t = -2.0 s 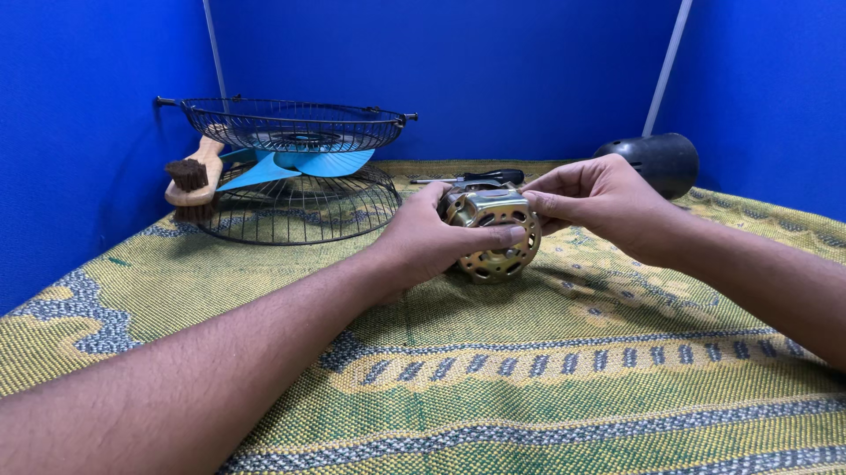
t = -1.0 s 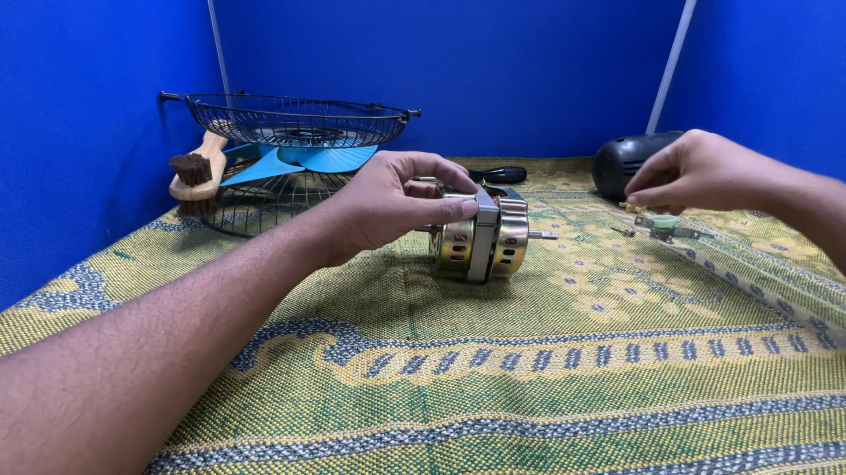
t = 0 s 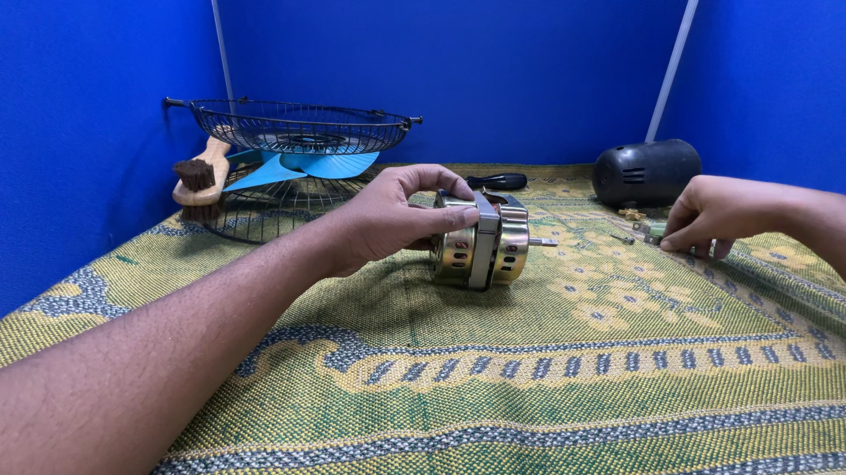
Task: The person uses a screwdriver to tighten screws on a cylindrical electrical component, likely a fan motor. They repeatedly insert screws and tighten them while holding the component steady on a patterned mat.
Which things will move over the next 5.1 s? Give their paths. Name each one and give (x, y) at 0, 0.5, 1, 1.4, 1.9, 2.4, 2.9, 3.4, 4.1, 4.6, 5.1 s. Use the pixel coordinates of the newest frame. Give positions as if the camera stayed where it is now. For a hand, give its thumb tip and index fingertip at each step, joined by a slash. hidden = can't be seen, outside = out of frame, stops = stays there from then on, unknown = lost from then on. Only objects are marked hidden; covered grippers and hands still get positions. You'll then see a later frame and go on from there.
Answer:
small metal bracket: (652, 232) (660, 237) (665, 186) (636, 231) (625, 230) (623, 231) (629, 230) hidden hidden hidden (629, 226)
metal screw: hidden hidden hidden hidden hidden hidden hidden hidden hidden (436, 103) (522, 182)
left hand: (476, 216)/(470, 204) (474, 214)/(470, 204) (473, 214)/(470, 203) (473, 214)/(470, 203) (474, 214)/(469, 204) (475, 214)/(469, 203) (473, 217)/(470, 205) (473, 216)/(470, 202) (473, 233)/(462, 215) (421, 103)/(418, 105) (519, 195)/(507, 184)
right hand: (667, 244)/(673, 247) (637, 224)/(640, 216) (671, 190)/(663, 184) (645, 211)/(633, 202) (627, 232)/(629, 221) (617, 223)/(611, 217) (624, 219)/(619, 218) (588, 228)/(585, 223) (529, 250)/(493, 226) (539, 200)/(521, 189) (553, 185)/(538, 181)

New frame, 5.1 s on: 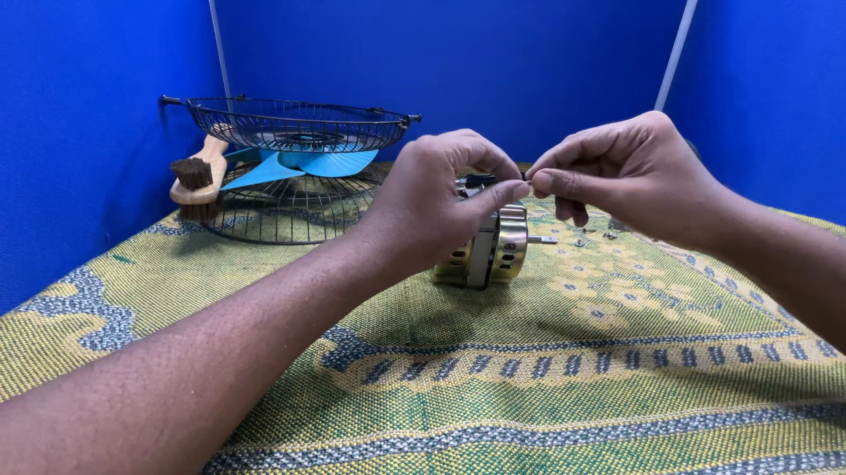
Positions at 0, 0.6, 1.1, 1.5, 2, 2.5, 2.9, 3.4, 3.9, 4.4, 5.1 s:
metal screw: (526, 182) (634, 251) stops
long metal screw: hidden hidden hidden hidden (549, 191) (538, 171) (540, 179) (537, 181) (526, 179) stops
left hand: (521, 194)/(509, 184) (503, 203)/(480, 193) (504, 204)/(482, 194) (503, 205)/(478, 191) (548, 209)/(540, 193) (535, 181)/(529, 174) (529, 192)/(516, 191) (522, 192)/(509, 192) (521, 193)/(520, 177) (520, 171)/(499, 202) (525, 174)/(507, 196)
right hand: (555, 185)/(540, 181) (638, 240)/(644, 247) (698, 240)/(702, 239) (698, 220)/(703, 217) (574, 187)/(557, 190) (567, 178)/(554, 169) (563, 177)/(545, 172) (562, 183)/(542, 177) (560, 179)/(541, 176) (557, 174)/(537, 161) (545, 169)/(526, 183)

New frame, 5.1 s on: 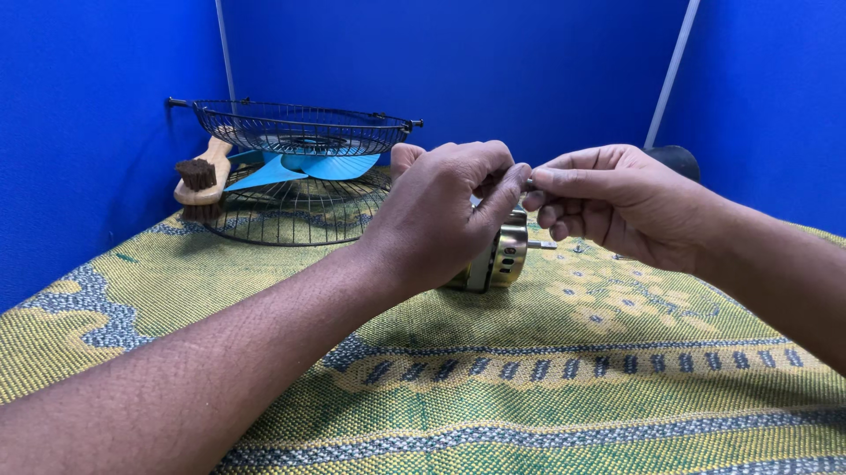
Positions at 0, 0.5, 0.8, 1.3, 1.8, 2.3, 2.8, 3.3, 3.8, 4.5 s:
long metal screw: (527, 182) hidden hidden hidden (525, 184) (525, 186) (552, 203) (546, 222) (476, 206) (478, 202)
left hand: (526, 177)/(508, 198) (515, 166)/(495, 198) (512, 169)/(503, 196) (519, 177)/(502, 208) (519, 178)/(499, 211) (519, 179)/(499, 212) (551, 203)/(530, 218) (525, 234)/(519, 232) (461, 215)/(457, 214) (466, 212)/(462, 201)
right hand: (545, 171)/(527, 185) outside outside (825, 212)/outside (833, 305)/outside (821, 305)/outside (827, 270)/outside (595, 152)/(592, 161) (532, 216)/(519, 204) (523, 224)/(515, 211)

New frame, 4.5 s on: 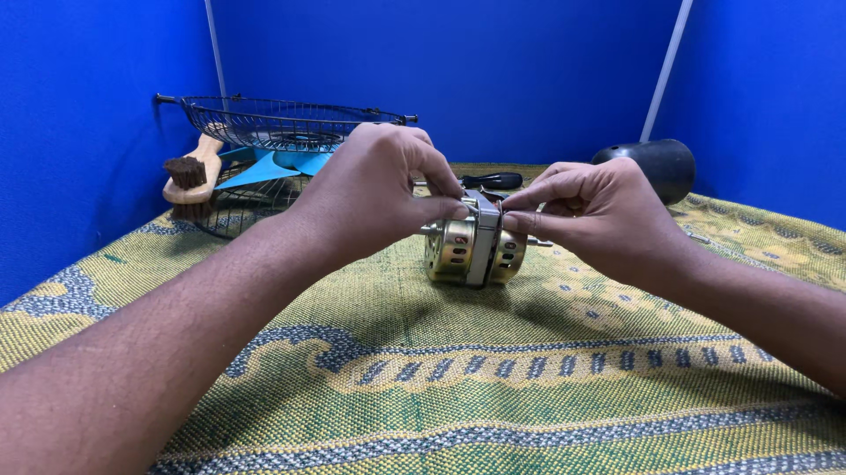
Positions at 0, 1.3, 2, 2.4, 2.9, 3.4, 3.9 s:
long metal screw: (468, 202) hidden hidden (528, 171) (538, 147) (516, 201) (511, 208)
left hand: (456, 212)/(452, 201) (457, 223)/(453, 215) (473, 162)/(457, 156) (510, 184)/(528, 143) (537, 168)/(538, 157) (466, 224)/(469, 195) (468, 236)/(471, 201)
right hand: (514, 223)/(506, 210) (514, 226)/(507, 217) (555, 160)/(541, 161) (549, 178)/(534, 178) (566, 149)/(547, 155) (545, 199)/(541, 192) (535, 213)/(529, 202)

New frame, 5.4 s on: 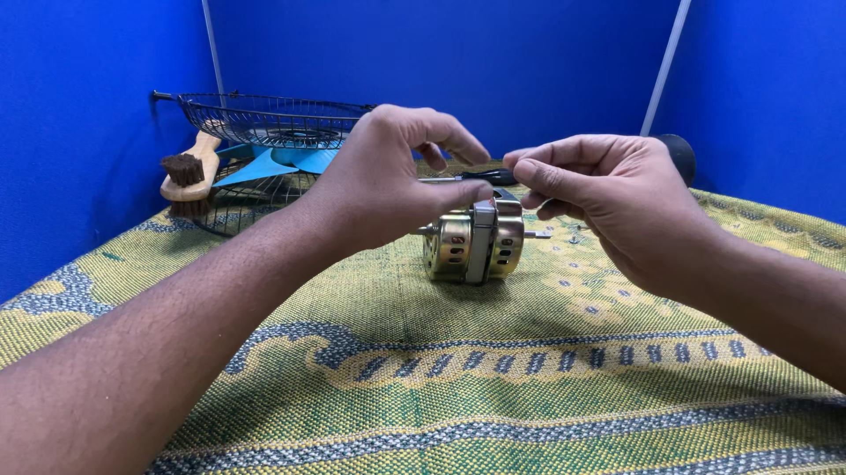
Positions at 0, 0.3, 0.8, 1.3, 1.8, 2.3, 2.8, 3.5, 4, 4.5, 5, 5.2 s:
brass cylindrical fan motor: (473, 236) (473, 236) (473, 236) (474, 235) (474, 236) (464, 222) (457, 216) stops
black-handled screwdriver: (473, 177) (473, 177) (473, 177) (473, 177) (473, 177) (473, 177) (473, 177) (473, 177) (482, 175) (508, 152) (577, 211) (576, 210)
long metal screw: hidden hidden (506, 200) hidden hidden hidden hidden hidden hidden hidden (478, 202) (478, 202)
left hand: (490, 193)/(480, 165) (503, 167)/(501, 161) (458, 191)/(446, 182) (461, 221)/(445, 215) (471, 222)/(458, 221) (456, 215)/(442, 203) (451, 210)/(444, 203) (443, 213)/(436, 205) (443, 212)/(435, 203) (447, 214)/(438, 202) (440, 209)/(434, 202) (440, 210)/(435, 200)
right hand: (535, 171)/(522, 168) (539, 153)/(517, 158) (523, 204)/(515, 198) (510, 224)/(504, 226) (507, 242)/(493, 232) (476, 249)/(473, 217) (517, 203)/(520, 174) (477, 208)/(500, 167) (489, 194)/(497, 173) (540, 175)/(543, 161) (625, 241)/(610, 211) (623, 238)/(609, 210)

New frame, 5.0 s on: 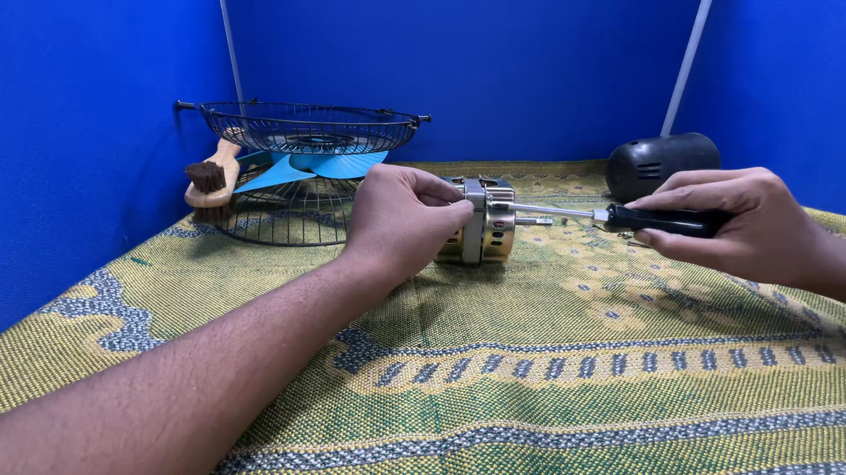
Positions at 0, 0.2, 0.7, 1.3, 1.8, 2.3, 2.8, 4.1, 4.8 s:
right hand: (652, 244)/(636, 213) (650, 240)/(635, 212) (645, 241)/(632, 210) (651, 230)/(643, 208) (663, 235)/(651, 210) (672, 229)/(660, 205) (664, 233)/(651, 211) (655, 225)/(642, 212) (667, 239)/(670, 197)

